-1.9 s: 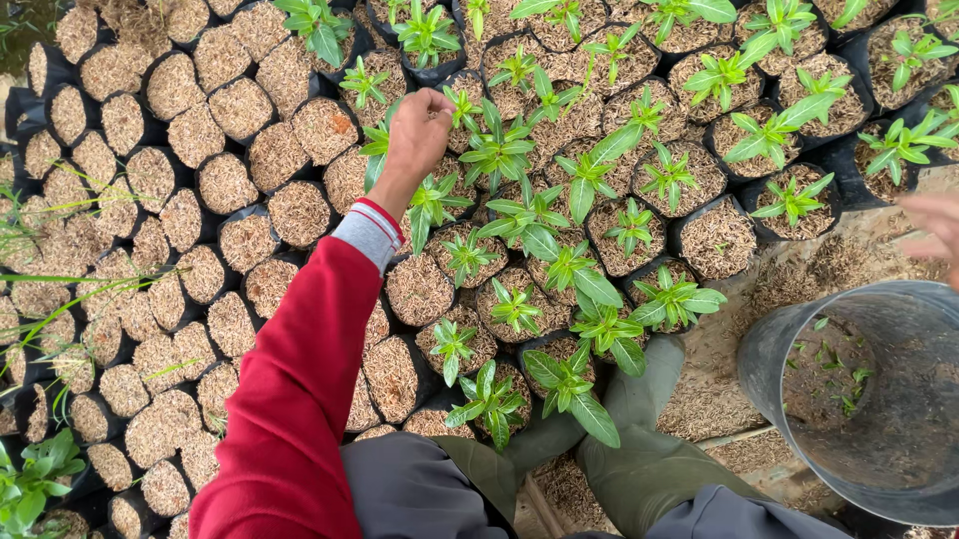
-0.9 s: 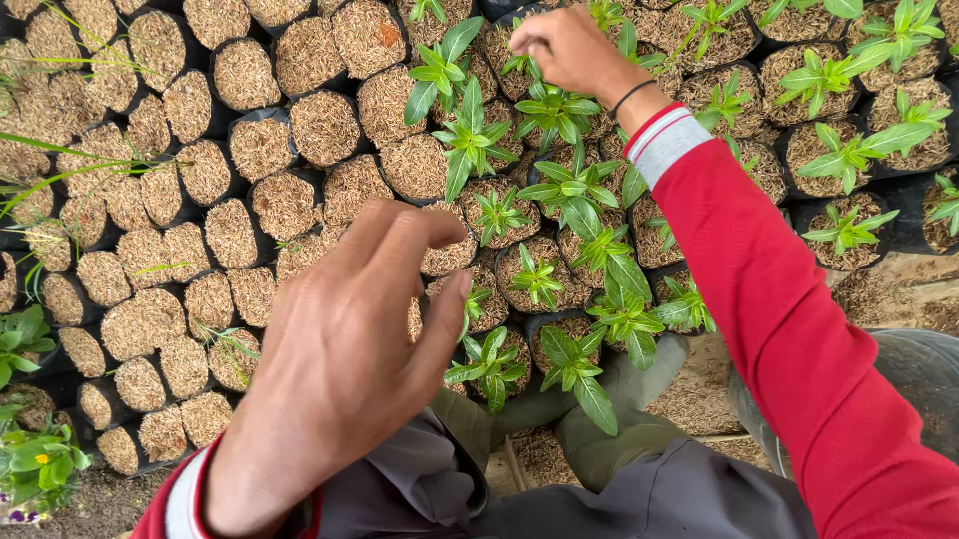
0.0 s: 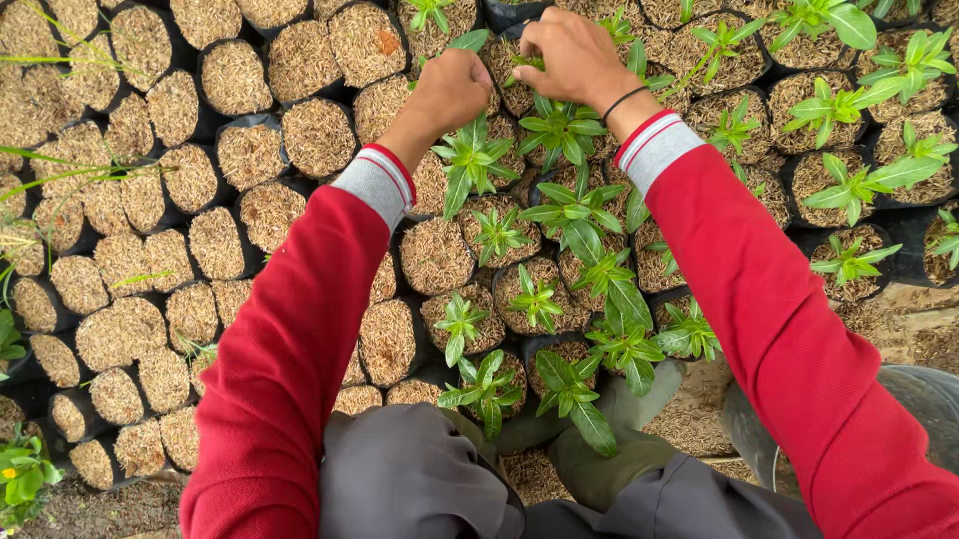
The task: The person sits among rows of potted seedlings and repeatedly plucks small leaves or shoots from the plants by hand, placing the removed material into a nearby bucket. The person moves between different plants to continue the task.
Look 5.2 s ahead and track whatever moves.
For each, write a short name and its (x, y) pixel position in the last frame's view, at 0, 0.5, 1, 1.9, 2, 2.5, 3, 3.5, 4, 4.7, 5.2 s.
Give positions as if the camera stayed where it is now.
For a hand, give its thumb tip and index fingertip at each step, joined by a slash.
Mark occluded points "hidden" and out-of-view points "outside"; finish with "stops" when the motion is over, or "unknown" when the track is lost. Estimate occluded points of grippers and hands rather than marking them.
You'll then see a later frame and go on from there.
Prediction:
small green leaf sprig: hidden (534, 58) (537, 53) (541, 44) (541, 44) (537, 44) (541, 43) (560, 34) hidden hidden hidden
left hand: (481, 73)/(480, 77) (515, 43)/(512, 42) (517, 61)/(507, 47) (525, 46)/(514, 45) (530, 50)/(515, 47) (523, 58)/(526, 55) (527, 62)/(534, 59) (523, 48)/(514, 36) (521, 49)/(517, 45) (519, 47)/(515, 45) (514, 64)/(511, 49)
right hand: (530, 61)/(533, 52) (545, 63)/(546, 57) (554, 59)/(539, 54) (552, 5)/(547, 9) outside (551, 64)/(550, 51) (551, 57)/(552, 65) (573, 23)/(563, 23) (542, 56)/(538, 45) (542, 55)/(541, 53) (549, 59)/(550, 53)

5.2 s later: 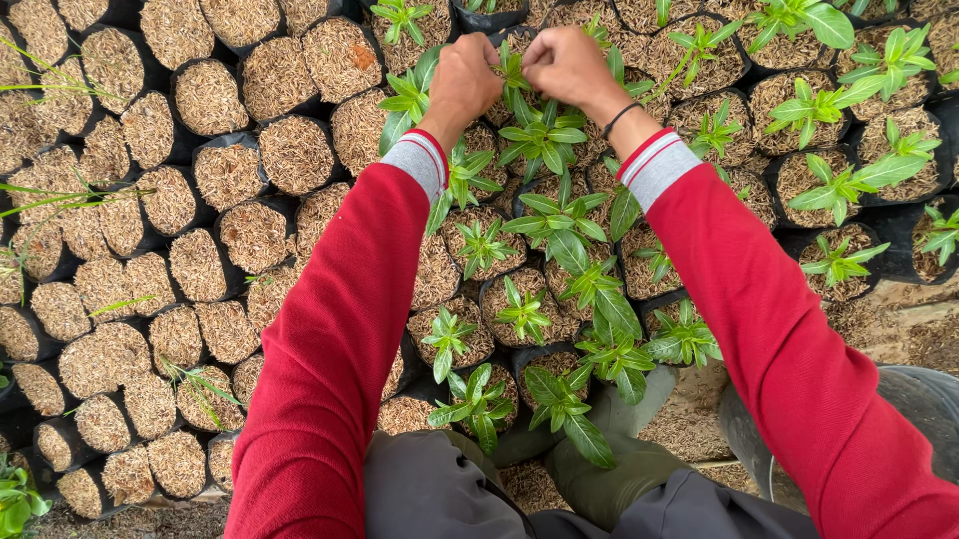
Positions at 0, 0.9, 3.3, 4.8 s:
left hand: (493, 77)/(489, 63) (486, 84)/(489, 68) (675, 226)/(706, 216) (565, 115)/(564, 69)
right hand: (527, 71)/(527, 66) (519, 73)/(521, 70) (921, 419)/(910, 399) (822, 359)/(810, 341)

